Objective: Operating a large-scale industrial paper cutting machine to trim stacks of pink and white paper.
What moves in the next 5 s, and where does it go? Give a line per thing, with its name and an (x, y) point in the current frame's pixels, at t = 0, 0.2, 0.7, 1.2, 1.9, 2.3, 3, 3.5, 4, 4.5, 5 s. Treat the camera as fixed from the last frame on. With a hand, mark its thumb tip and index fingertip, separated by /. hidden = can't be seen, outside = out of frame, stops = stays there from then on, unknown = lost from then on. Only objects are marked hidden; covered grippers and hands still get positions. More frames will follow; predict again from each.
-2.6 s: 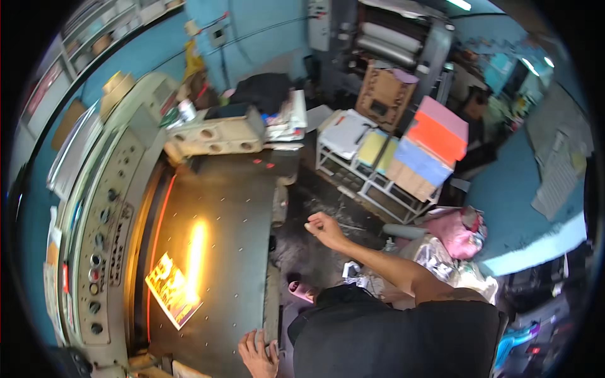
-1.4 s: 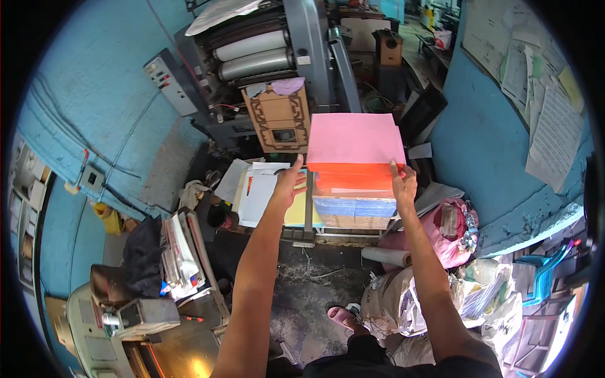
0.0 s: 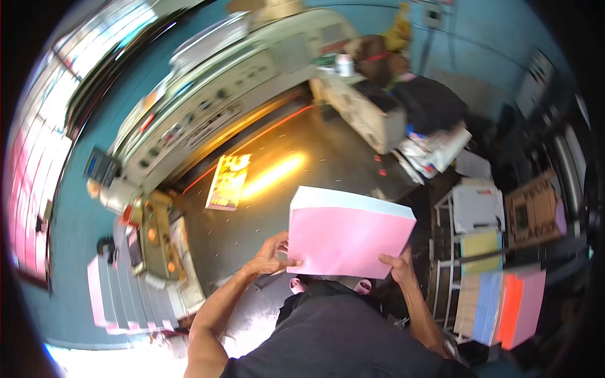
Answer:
pink-covered paper stack: (348, 234) (226, 221) (183, 216) (171, 205) (198, 194) (197, 188) (180, 188) hidden hidden hidden hidden
SINAG magazine: (228, 182) (228, 182) (228, 182) (228, 182) (228, 181) (259, 233) stops
left hand: (307, 263)/(309, 240) (249, 255)/(242, 235) (234, 250)/(226, 236) (233, 252)/(227, 242) (239, 206)/(234, 194) (240, 232)/(251, 226) (216, 215)/(217, 213) (208, 185)/(210, 191) (196, 171)/(198, 172) (191, 182)/(190, 187) (204, 175)/(205, 178)
right hand: (384, 260)/(390, 240) (307, 228)/(311, 207) (262, 223)/(262, 197) (230, 234)/(217, 213) (227, 181)/(235, 162) (239, 173)/(244, 173) (244, 198)/(246, 201) (223, 160)/(226, 162) (228, 152)/(230, 151) (215, 162)/(217, 160) (220, 160)/(222, 161)

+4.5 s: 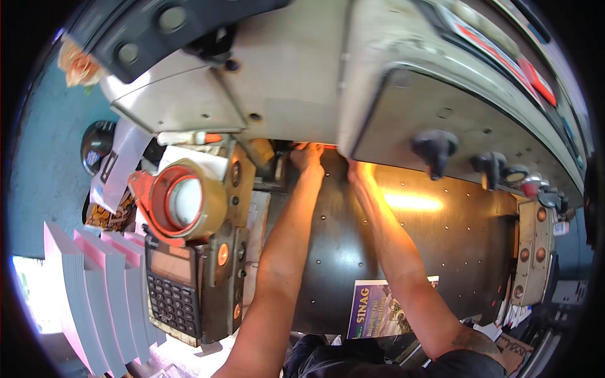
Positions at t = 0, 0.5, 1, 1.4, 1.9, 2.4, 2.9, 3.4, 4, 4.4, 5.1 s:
SINAG magazine: (389, 307) (389, 307) (394, 281) hidden hidden hidden hidden hidden hidden hidden hidden
left hand: (313, 135)/(306, 142) (333, 134)/(327, 137) (337, 133)/(334, 137) (339, 145)/(336, 147) (343, 137)/(340, 140) (340, 138)/(338, 141) (337, 134)/(336, 140) (338, 127)/(338, 136) (338, 135)/(339, 140) (334, 155)/(319, 153) (338, 152)/(323, 149)
right hand: (367, 137)/(365, 131) (382, 145)/(376, 142) (380, 293)/(386, 274) (345, 175)/(350, 161) (346, 156)/(353, 142) (348, 179)/(357, 158) (346, 169)/(357, 148) (346, 165)/(358, 143) (345, 167)/(355, 149) (381, 173)/(390, 166) (389, 165)/(404, 154)

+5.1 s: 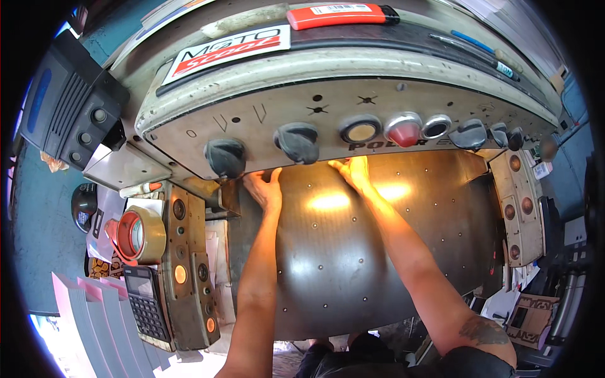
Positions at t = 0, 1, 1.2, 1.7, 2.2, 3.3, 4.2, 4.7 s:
left hand: (281, 168)/(266, 169) (306, 151)/(298, 158) (300, 153)/(293, 156) (305, 153)/(298, 159) (310, 323)/(307, 296) (286, 340)/(284, 314) (298, 321)/(285, 294) (288, 291)/(273, 273)
right hand: (333, 166)/(347, 151) (372, 267)/(379, 255) (372, 268)/(379, 256) (372, 267)/(378, 255) (403, 300)/(411, 269) unknown

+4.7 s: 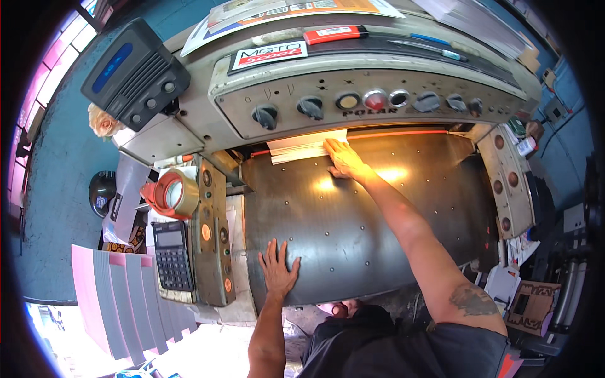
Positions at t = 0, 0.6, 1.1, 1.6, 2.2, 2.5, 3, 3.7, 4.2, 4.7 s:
bunch of white paper offcut strips: (304, 153) (300, 156) (362, 253) (390, 300) outside outside hidden hidden hidden hidden
left hand: (298, 260)/(284, 242) (298, 261)/(283, 243) (297, 257)/(283, 239) (292, 249)/(279, 232) (291, 241)/(279, 225) (288, 237)/(276, 222) (292, 244)/(281, 231) (283, 228)/(270, 215) (282, 234)/(266, 223) (293, 254)/(281, 244)
right hand: (332, 168)/(328, 145) (326, 161)/(324, 150) (372, 275)/(376, 269) (370, 321)/(381, 319) outside outside (372, 336)/(379, 333) (346, 190)/(351, 176) (398, 253)/(408, 235) (398, 250)/(408, 233)

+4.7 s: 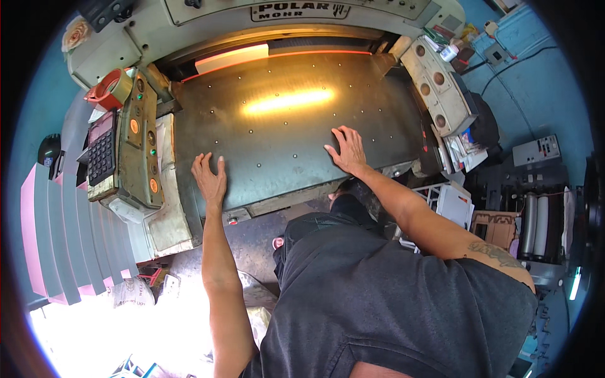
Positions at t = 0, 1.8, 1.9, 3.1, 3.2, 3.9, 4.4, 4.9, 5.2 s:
pink-covered paper stack: (232, 59) (245, 80) (254, 104) (284, 169) (284, 169) (289, 169) (290, 169) (290, 169) (292, 165)
left hand: (220, 158)/(208, 153) (214, 112)/(211, 114) (225, 144)/(220, 145) (253, 201)/(244, 203) (242, 203)/(241, 205) (235, 202)/(237, 206) (237, 201)/(239, 205) (235, 202)/(235, 205) (231, 201)/(234, 204)
right hand: (328, 147)/(335, 129) (278, 96)/(286, 92) (293, 125)/(302, 120) (338, 178)/(335, 179) (336, 187)/(331, 188) (322, 191)/(319, 192) (326, 192)/(325, 188) (325, 188)/(323, 188) (327, 175)/(320, 184)

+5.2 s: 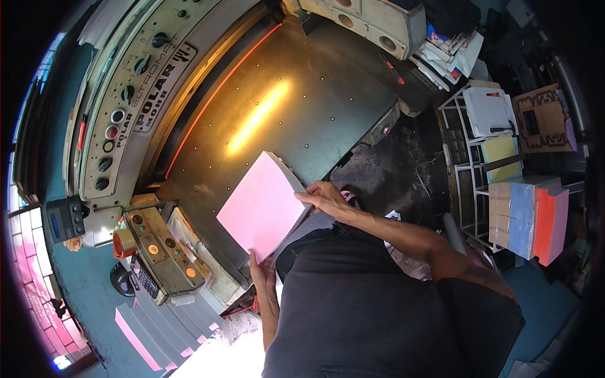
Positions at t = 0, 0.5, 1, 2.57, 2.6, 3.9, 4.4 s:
pink-covered paper stack: (264, 206) (259, 206) (256, 205) (121, 372) (122, 369) (141, 352) (142, 352)
left hand: (248, 250)/(256, 245) (260, 260)/(267, 263) (238, 259)/(262, 241) outside outside outside/(165, 365) outside/(200, 377)
right hand: (298, 195)/(308, 196) (282, 197)/(287, 193) (269, 184)/(276, 188) (86, 341)/(89, 333) (89, 342)/(92, 334) (111, 319)/(116, 312) (133, 315)/(120, 307)

